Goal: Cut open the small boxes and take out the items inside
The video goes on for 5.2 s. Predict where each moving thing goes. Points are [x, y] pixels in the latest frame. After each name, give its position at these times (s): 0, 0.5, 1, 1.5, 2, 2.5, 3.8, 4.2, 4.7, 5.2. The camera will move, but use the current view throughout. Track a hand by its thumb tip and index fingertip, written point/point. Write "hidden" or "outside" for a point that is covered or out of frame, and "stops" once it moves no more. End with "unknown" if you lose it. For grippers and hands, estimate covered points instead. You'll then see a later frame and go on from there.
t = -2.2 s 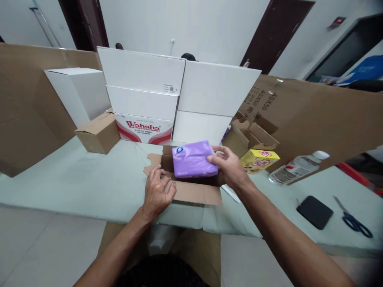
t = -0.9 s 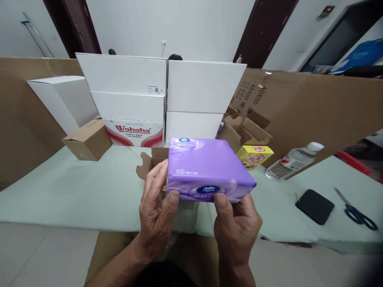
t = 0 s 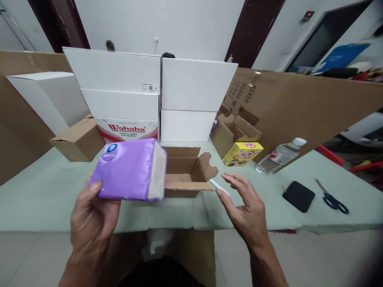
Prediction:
purple tissue pack: [129, 170] [106, 174] [156, 188] [175, 199] [178, 195] [182, 194] [234, 170] [236, 160] [238, 150] [238, 150]
small brown cardboard box: [183, 171] [173, 173] [297, 188] [276, 179] [272, 174] [252, 154] [229, 133] stops
white utility knife: [218, 187] [218, 187] [218, 187] [218, 187] [218, 187] [218, 187] [218, 187] [218, 187] [218, 187] [212, 178]
left hand: [103, 175]/[105, 162] [76, 180]/[84, 168] [142, 188]/[140, 181] [163, 194]/[160, 188] [167, 190]/[163, 185] [170, 187]/[166, 184] [190, 194]/[185, 182] [172, 198]/[169, 196] [132, 173]/[125, 165] [83, 137]/[59, 134]
right hand: [218, 191]/[219, 177] [206, 190]/[198, 187] [322, 223]/[323, 222] [284, 202]/[281, 201] [279, 193]/[275, 191] [256, 167]/[253, 167] [240, 171]/[233, 165] unknown

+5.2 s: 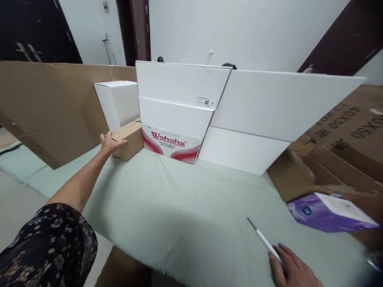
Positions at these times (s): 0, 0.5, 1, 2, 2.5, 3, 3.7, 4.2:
small taped brown cardboard box: [127, 140] [155, 167] [207, 219] [208, 219] [209, 220] [207, 220] [203, 222] [202, 222]
white utility knife: [266, 242] [264, 241] [262, 243] [274, 227] [252, 217] [214, 215] [189, 203] [190, 202]
right hand: [271, 254]/[268, 247] [272, 256]/[268, 248] [272, 257]/[266, 248] [257, 226]/[252, 221] [249, 221]/[243, 212] [226, 219]/[217, 212] [201, 206]/[207, 216] [206, 207]/[210, 212]

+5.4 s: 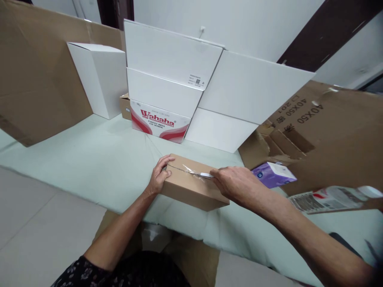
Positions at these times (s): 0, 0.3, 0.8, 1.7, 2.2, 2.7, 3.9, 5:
white utility knife: [203, 175] [201, 175] [222, 182] [256, 196] [252, 208] hidden hidden [277, 233]
left hand: [169, 173]/[174, 160] [169, 173]/[174, 160] [168, 172]/[173, 160] [168, 173]/[173, 160] [169, 172]/[173, 160] [169, 173]/[173, 160] [169, 173]/[167, 156] [172, 163]/[176, 152]
right hand: [220, 178]/[218, 183] [218, 179]/[214, 182] [238, 185]/[234, 188] [262, 204]/[254, 203] [253, 210]/[251, 210] [226, 184]/[222, 178] [228, 166]/[223, 173] [201, 182]/[201, 178]

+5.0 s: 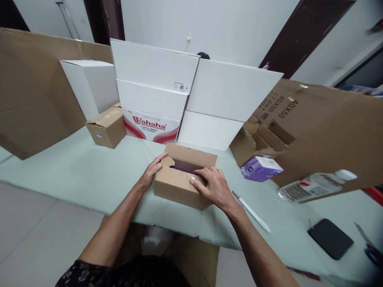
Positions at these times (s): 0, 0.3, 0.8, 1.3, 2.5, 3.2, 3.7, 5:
left hand: [162, 163]/[167, 154] [162, 163]/[167, 154] [168, 176]/[165, 156] [171, 186]/[170, 162] [157, 175]/[158, 169] [157, 182]/[159, 169] [156, 182]/[159, 169] [177, 184]/[174, 174]
right hand: [191, 179]/[192, 175] [199, 197]/[193, 190] [194, 194]/[190, 197] [202, 185]/[206, 191] [207, 186]/[207, 187] [188, 189]/[182, 172] [191, 186]/[195, 182] [187, 187]/[187, 174]

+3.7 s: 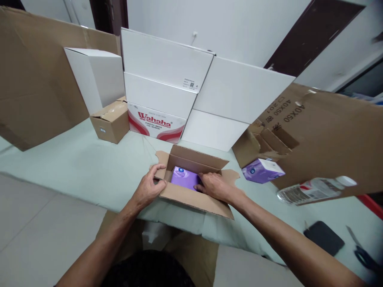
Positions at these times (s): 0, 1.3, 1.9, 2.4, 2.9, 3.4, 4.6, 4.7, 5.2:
small taped brown cardboard box: [193, 183] [192, 181] [194, 181] [190, 175] [196, 196] [196, 196] [201, 188] [210, 206] [210, 206]
purple tissue pack: [185, 179] [194, 183] [196, 175] [198, 170] [213, 160] [246, 190] [197, 166] [200, 169] [238, 193]
left hand: [163, 180]/[166, 167] [183, 183]/[180, 173] [182, 172]/[182, 158] [181, 164]/[180, 152] [188, 149]/[188, 142] unknown
right hand: [196, 185]/[200, 181] [193, 186]/[192, 173] [194, 171]/[199, 165] [204, 161]/[206, 153] [216, 157]/[217, 144] [230, 169]/[239, 151] [216, 189]/[211, 186] [214, 196]/[221, 168] [221, 202]/[243, 155]

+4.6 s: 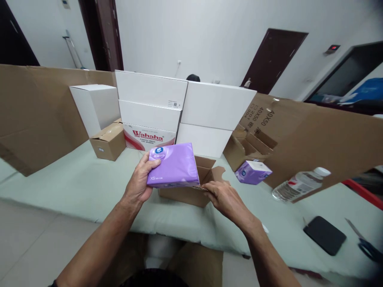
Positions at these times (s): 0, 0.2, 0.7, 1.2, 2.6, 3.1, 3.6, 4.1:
small taped brown cardboard box: [189, 190] [189, 198] [189, 198] [189, 198] [189, 198] [189, 198] [189, 198] [194, 182]
purple tissue pack: [173, 165] [175, 167] [193, 175] [197, 169] [198, 166] [196, 169] [142, 159] [138, 163]
left hand: [163, 160]/[160, 150] [165, 160]/[163, 150] [165, 170]/[172, 157] [182, 184]/[171, 160] [177, 183]/[172, 163] [167, 182]/[165, 169] [119, 167]/[121, 161] [118, 169]/[119, 159]
right hand: [206, 191]/[201, 190] [201, 196]/[203, 170] [199, 195]/[216, 156] [206, 181]/[209, 165] [210, 180]/[214, 164] [201, 189]/[220, 164] [197, 191]/[196, 170] [207, 190]/[209, 196]

